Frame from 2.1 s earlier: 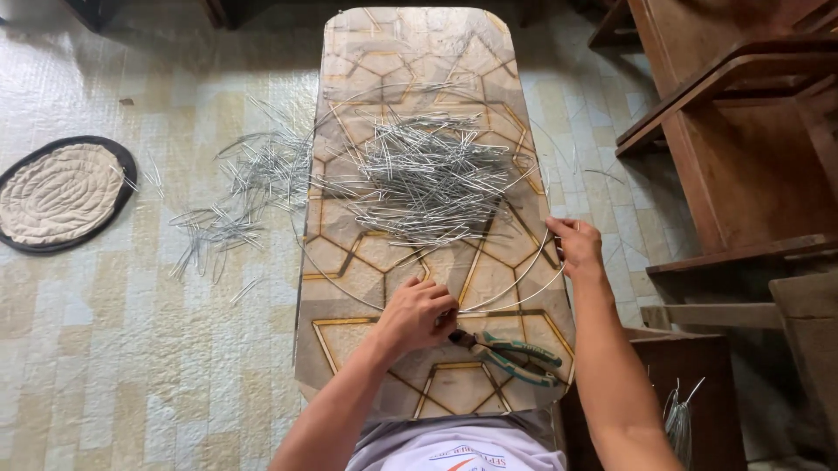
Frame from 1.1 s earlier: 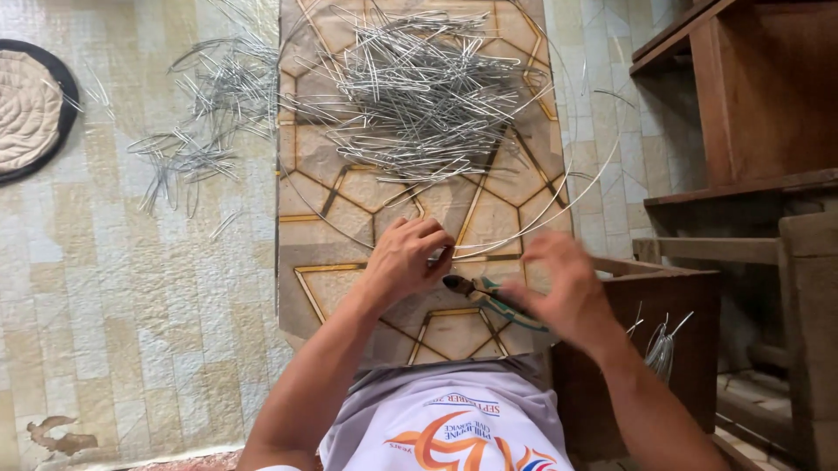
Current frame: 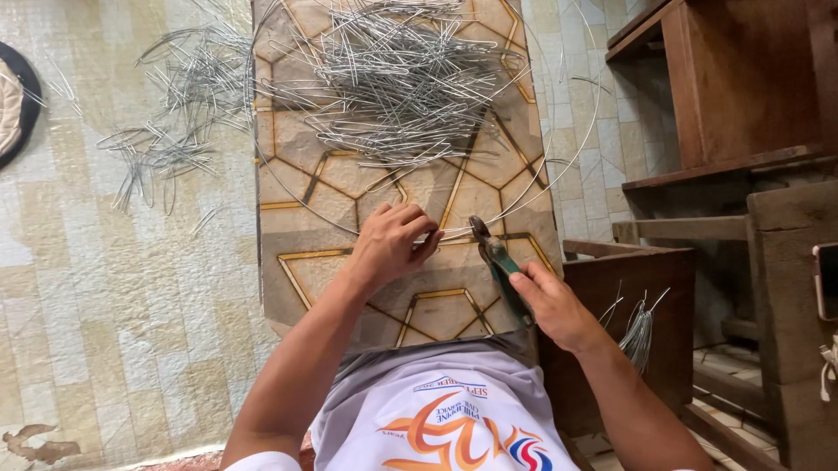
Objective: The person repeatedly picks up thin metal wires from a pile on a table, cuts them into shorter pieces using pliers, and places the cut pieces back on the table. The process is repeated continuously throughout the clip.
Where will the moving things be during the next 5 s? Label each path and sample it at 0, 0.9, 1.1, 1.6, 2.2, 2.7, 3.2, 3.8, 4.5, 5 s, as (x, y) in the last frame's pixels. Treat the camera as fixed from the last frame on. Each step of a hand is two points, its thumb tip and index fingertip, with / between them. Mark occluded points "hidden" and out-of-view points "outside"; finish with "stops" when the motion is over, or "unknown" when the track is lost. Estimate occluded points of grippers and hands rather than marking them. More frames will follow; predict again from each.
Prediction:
green-handled cutting pliers: (498, 264) (496, 261) (497, 259) (493, 253) (493, 253) (508, 269) (639, 251) (636, 275) (482, 289) (478, 303)
right hand: (517, 273)/(510, 282) (480, 298)/(495, 274) (479, 306)/(499, 288) (485, 275)/(504, 295) (488, 270)/(505, 296) (516, 294)/(532, 305) (621, 293)/(614, 297) (614, 298)/(600, 316) (473, 330)/(492, 320) (469, 224)/(470, 216)

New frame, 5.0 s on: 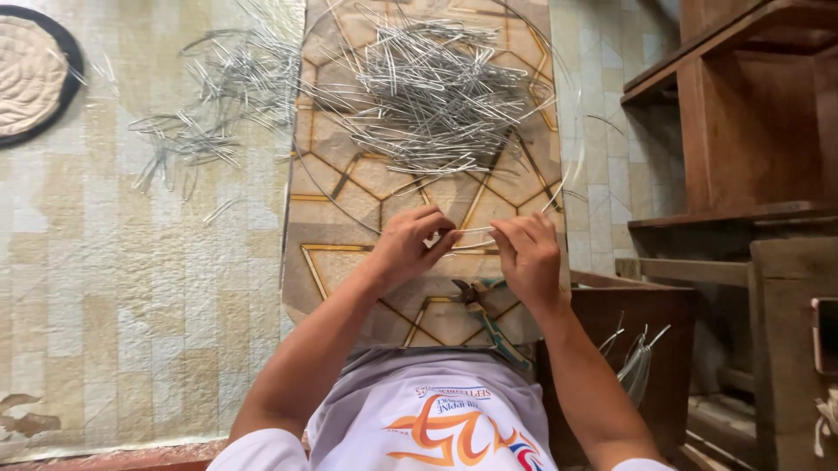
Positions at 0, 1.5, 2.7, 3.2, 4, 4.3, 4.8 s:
small bunch of short wire pieces: hidden hidden (406, 268) (406, 268) (410, 248) (400, 205) (417, 206)
left hand: (458, 233)/(452, 235) (471, 250)/(474, 244) (354, 214)/(361, 209) (401, 249)/(395, 242) (392, 254)/(406, 250) (381, 182)/(385, 175) (398, 201)/(406, 185)
right hand: (488, 232)/(490, 224) (572, 125)/(581, 132) (498, 241)/(506, 219) (469, 224)/(464, 217) (466, 223)/(463, 219) (463, 229)/(472, 219) (460, 229)/(470, 231)

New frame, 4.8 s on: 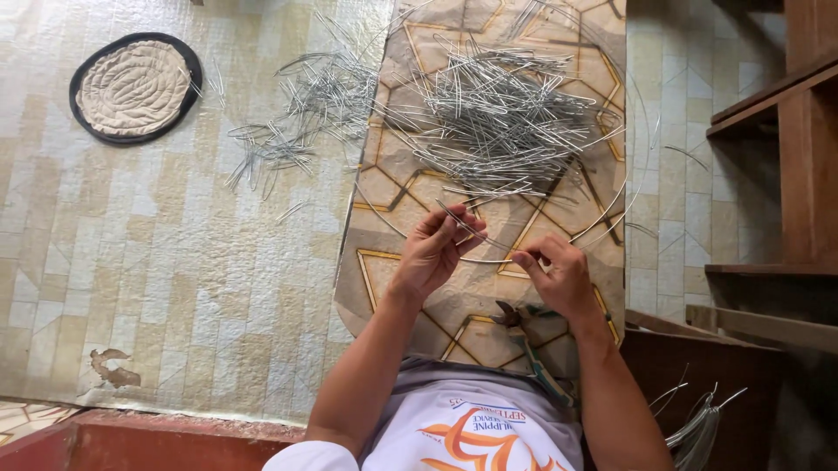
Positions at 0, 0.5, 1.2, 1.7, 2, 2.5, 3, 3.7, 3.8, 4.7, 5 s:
small bunch of short wire pieces: (469, 228) (476, 233) (476, 230) (477, 231) (475, 230) (439, 217) (472, 251) (475, 244) (475, 245) (451, 259) (446, 273)
left hand: (451, 221)/(460, 206) (452, 220)/(462, 210) (449, 216)/(456, 208) (449, 217)/(456, 209) (452, 218)/(459, 210) (438, 221)/(417, 195) (490, 265)/(495, 257) (487, 257)/(488, 254) (486, 256)/(487, 254) (498, 265)/(493, 263) (502, 266)/(498, 266)
right hand: (509, 254)/(520, 257) (512, 252)/(522, 257) (509, 258)/(509, 242) (513, 252)/(510, 248) stops

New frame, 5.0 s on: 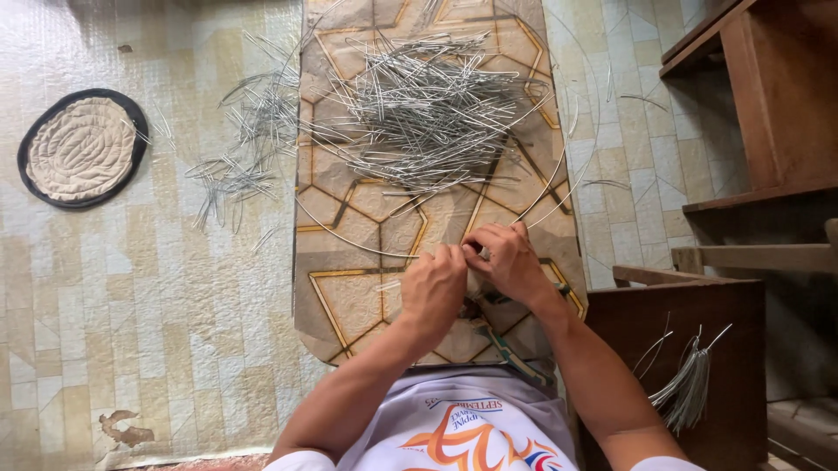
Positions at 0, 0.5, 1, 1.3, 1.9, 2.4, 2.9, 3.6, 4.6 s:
small bunch of short wire pieces: (398, 281) (319, 286) (391, 280) (399, 260) (395, 255) (402, 249) (402, 268) (401, 295) (401, 295)
left hand: (455, 261)/(451, 262) (372, 279)/(370, 263) (462, 303)/(443, 264) (446, 273)/(449, 249) (463, 284)/(466, 246) (409, 261)/(409, 245) (446, 296)/(443, 275) (457, 253)/(457, 247) (478, 270)/(473, 271)
right hand: (461, 247)/(462, 247) (462, 250)/(465, 249) (466, 247)/(466, 248) (461, 251)/(461, 255) (466, 249)/(460, 252) (465, 237)/(463, 240) (458, 242)/(456, 243) (480, 245)/(495, 218) (485, 248)/(517, 230)

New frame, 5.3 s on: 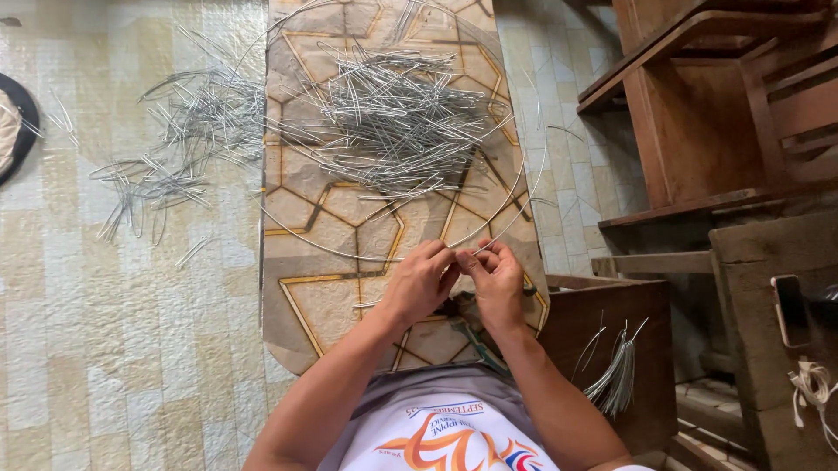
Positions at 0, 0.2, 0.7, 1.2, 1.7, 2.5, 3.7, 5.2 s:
green-handled cutting pliers: (474, 327) (474, 327) (474, 327) (474, 327) (474, 327) (478, 316) (484, 265) (486, 262)
long looped metal wire: (501, 218) (504, 216) (511, 216) (519, 200) (519, 200) (492, 219) stops
left hand: (458, 267)/(452, 269) (458, 266)/(454, 267) (477, 243)/(469, 241) (517, 237)/(508, 242) (509, 245)/(507, 249) (427, 251)/(425, 255) (429, 261)/(433, 259) (427, 260)/(436, 260)
right hand: (460, 252)/(480, 243) (465, 248)/(476, 246) (472, 244)/(473, 248) (478, 276)/(487, 272) (475, 279)/(488, 274) (490, 337)/(490, 321) (494, 281)/(489, 281) (481, 284)/(497, 291)

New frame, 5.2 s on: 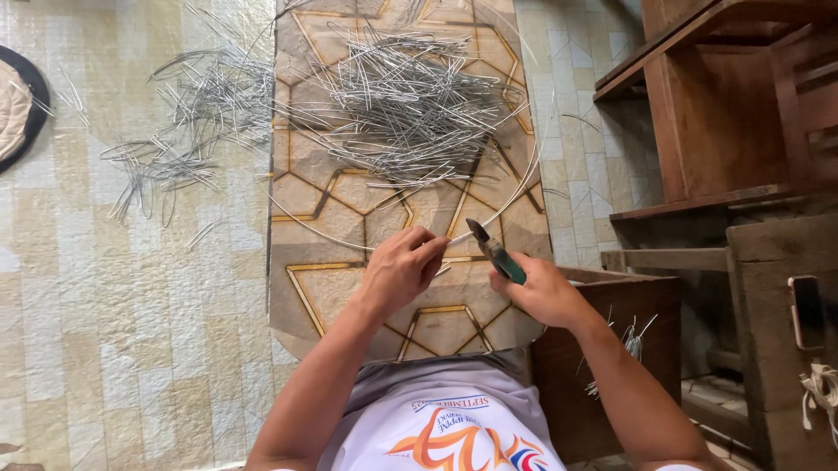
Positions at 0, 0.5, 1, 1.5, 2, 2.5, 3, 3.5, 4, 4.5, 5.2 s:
green-handled cutting pliers: (496, 254) (500, 284) (527, 292) stops
long looped metal wire: (508, 205) (499, 207) (502, 207) (497, 194) (507, 211) (513, 205) (516, 203) (536, 240) (555, 228) (542, 225) (535, 226)
small bunch of short wire pieces: (440, 271) (440, 271) (440, 271) (440, 271) (440, 271) (440, 271) (440, 271) (440, 271) (440, 271) (440, 271) (462, 278)
left hand: (435, 250)/(445, 250) (433, 247)/(438, 245) (440, 247)/(443, 244) (441, 253)/(448, 251) (442, 234)/(439, 234) (470, 248)/(472, 241) (451, 250)/(455, 244) (434, 264)/(437, 266) (393, 259)/(394, 257) (404, 263)/(373, 223) (432, 279)/(427, 276)
right hand: (490, 276)/(505, 283) (500, 307)/(502, 266) (489, 231)/(487, 206) (483, 228)/(481, 219) (495, 233)/(489, 227) (471, 244)/(482, 231) (559, 187)/(542, 188) (579, 177)/(572, 177) (458, 267)/(466, 238) (461, 257)/(459, 250) (455, 267)/(452, 262)

